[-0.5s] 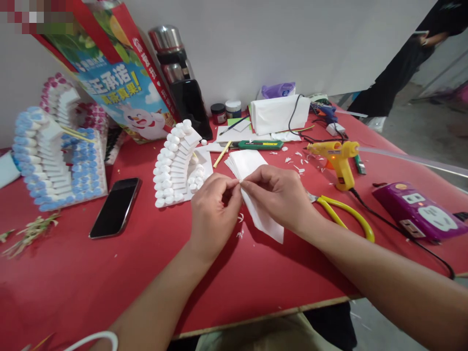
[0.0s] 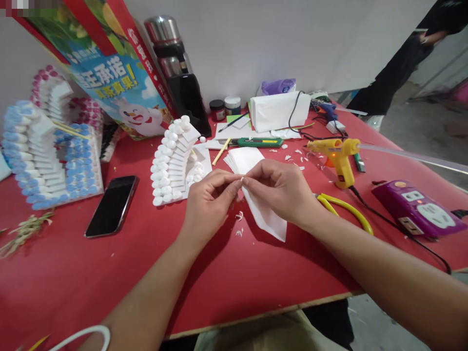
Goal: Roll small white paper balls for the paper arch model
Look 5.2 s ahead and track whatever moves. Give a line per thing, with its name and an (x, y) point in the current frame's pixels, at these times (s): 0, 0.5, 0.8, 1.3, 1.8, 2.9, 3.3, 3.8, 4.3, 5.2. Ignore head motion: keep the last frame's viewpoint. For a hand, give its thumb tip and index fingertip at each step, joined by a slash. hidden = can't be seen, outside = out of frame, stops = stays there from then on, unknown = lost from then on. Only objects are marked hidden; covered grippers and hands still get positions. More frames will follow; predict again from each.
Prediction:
white tissue paper strip: (263, 213) (258, 211) (261, 208) (264, 206) (269, 201) (272, 205) (268, 205) (257, 208) (259, 210) (255, 198)
left hand: (242, 182)/(248, 185) (237, 180)/(243, 183) (237, 179)/(242, 181) (237, 181)/(244, 182) (243, 183)/(247, 186) (248, 190)/(247, 187) (244, 184)/(244, 188) (238, 183)/(243, 188) (239, 183)/(243, 188) (239, 181)/(238, 183)
right hand: (246, 182)/(249, 187) (244, 166)/(245, 185) (243, 177)/(246, 183) (242, 184)/(252, 184) (246, 180)/(253, 183) (248, 188)/(251, 187) (246, 186)/(250, 187) (247, 175)/(245, 187) (244, 195)/(246, 188) (246, 189)/(247, 190)

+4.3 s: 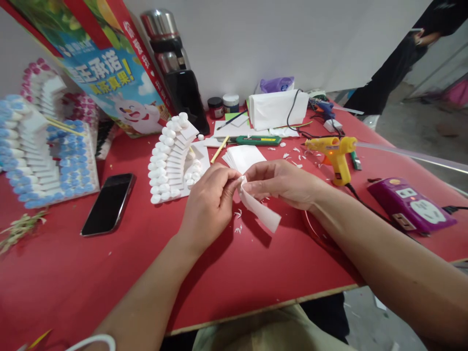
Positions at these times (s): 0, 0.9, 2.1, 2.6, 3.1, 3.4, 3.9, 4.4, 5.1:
white tissue paper strip: (258, 207) (254, 195) (255, 202) (250, 184) (247, 186) (248, 187) (249, 186) (251, 185) (253, 183)
left hand: (238, 180)/(243, 185) (238, 178)/(237, 180) (241, 180)/(243, 184) (240, 176)/(235, 178) (240, 177)/(236, 178) (240, 178)/(240, 179) (244, 181)/(242, 179) (245, 182)/(250, 183) (239, 177)/(241, 176)
right hand: (243, 192)/(245, 185) (245, 187)/(246, 187) (239, 189)/(246, 187) (250, 158)/(250, 189) (240, 176)/(246, 185) (242, 178)/(250, 187) (242, 178)/(248, 185) (244, 182)/(249, 187) (245, 180)/(260, 185)

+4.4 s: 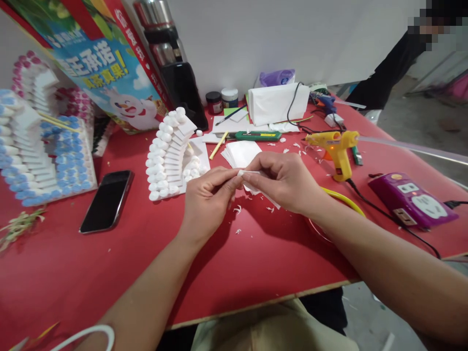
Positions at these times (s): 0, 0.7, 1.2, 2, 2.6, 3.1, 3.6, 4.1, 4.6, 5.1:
white tissue paper strip: (250, 181) (252, 180) (263, 187) (256, 196) (250, 176) (251, 176) (256, 174) (249, 178) (263, 191) (254, 184)
left hand: (243, 177)/(249, 179) (238, 173)/(240, 172) (234, 172)/(239, 172) (236, 175)/(243, 174) (235, 172)/(240, 170) (237, 175)/(245, 167) (244, 178)/(247, 169) (243, 174)/(246, 170) stops
right hand: (242, 178)/(248, 184) (244, 176)/(259, 181) (252, 150)/(251, 164) (236, 179)/(237, 176) (234, 172)/(245, 179) (240, 169)/(246, 179) (243, 175)/(249, 180) (244, 180)/(252, 189) (246, 160)/(240, 177) (242, 170)/(239, 183)

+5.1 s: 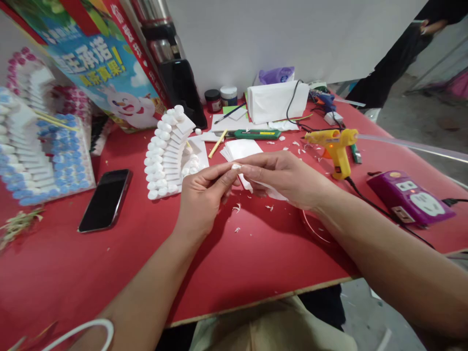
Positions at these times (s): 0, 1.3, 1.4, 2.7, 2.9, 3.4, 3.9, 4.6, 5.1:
white tissue paper strip: (252, 182) (246, 177) (245, 179) (246, 179) (246, 176) (245, 176) (257, 178) (255, 178) (243, 174)
left hand: (240, 172)/(243, 166) (240, 180)/(253, 160) (239, 182)/(253, 160) (241, 176)/(244, 170) (240, 174)/(243, 170) (244, 175)/(251, 172) (238, 170)/(240, 168) stops
right hand: (241, 168)/(238, 181) (244, 170)/(250, 182) (244, 171)/(251, 181) (237, 173)/(246, 183) (243, 173)/(248, 179) (238, 176)/(252, 181) (245, 154)/(250, 171) (245, 161)/(242, 173) (235, 174)/(248, 178)

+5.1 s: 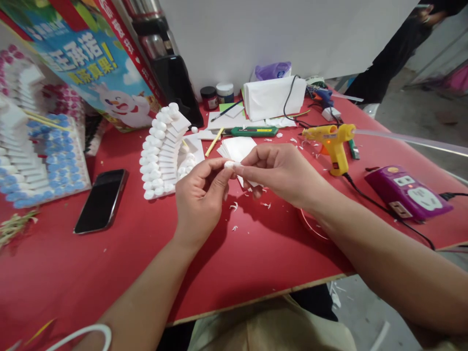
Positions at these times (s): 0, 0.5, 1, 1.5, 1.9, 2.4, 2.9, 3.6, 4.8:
left hand: (233, 167)/(235, 166) (232, 168)/(234, 164) (235, 174)/(241, 161) (239, 175)/(242, 167) (232, 167)/(232, 161) (231, 168)/(232, 170) (234, 171)/(233, 175) (235, 171)/(237, 168) (240, 172)/(241, 167)
right hand: (229, 172)/(244, 176) (226, 170)/(244, 177) (232, 168)/(243, 177) (237, 175)/(247, 181) (234, 173)/(237, 168) (242, 157)/(246, 171) (247, 177)/(240, 180) (234, 175)/(239, 177) (237, 173)/(241, 180)

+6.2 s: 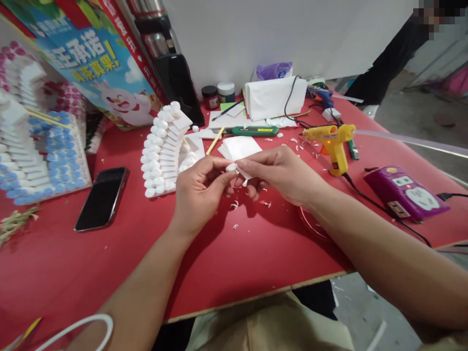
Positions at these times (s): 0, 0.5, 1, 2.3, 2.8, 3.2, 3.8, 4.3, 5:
white tissue paper strip: (239, 172) (241, 168) (240, 172) (244, 169) (223, 164) (227, 164) (239, 172) (234, 187) (241, 183)
left hand: (237, 173)/(235, 169) (240, 170)/(236, 171) (243, 175)/(239, 168) (238, 171)/(238, 165) (229, 171)/(227, 171) (229, 174)/(232, 174) (238, 173)/(235, 181) (238, 184)/(235, 196) (238, 185)/(236, 193)
right hand: (238, 165)/(235, 182) (238, 169)/(245, 178) (244, 177)/(242, 181) (243, 147)/(246, 165) (243, 152)/(244, 174) (245, 148)/(247, 167) (242, 181)/(238, 169) (245, 185)/(238, 189) (240, 191)/(240, 179)

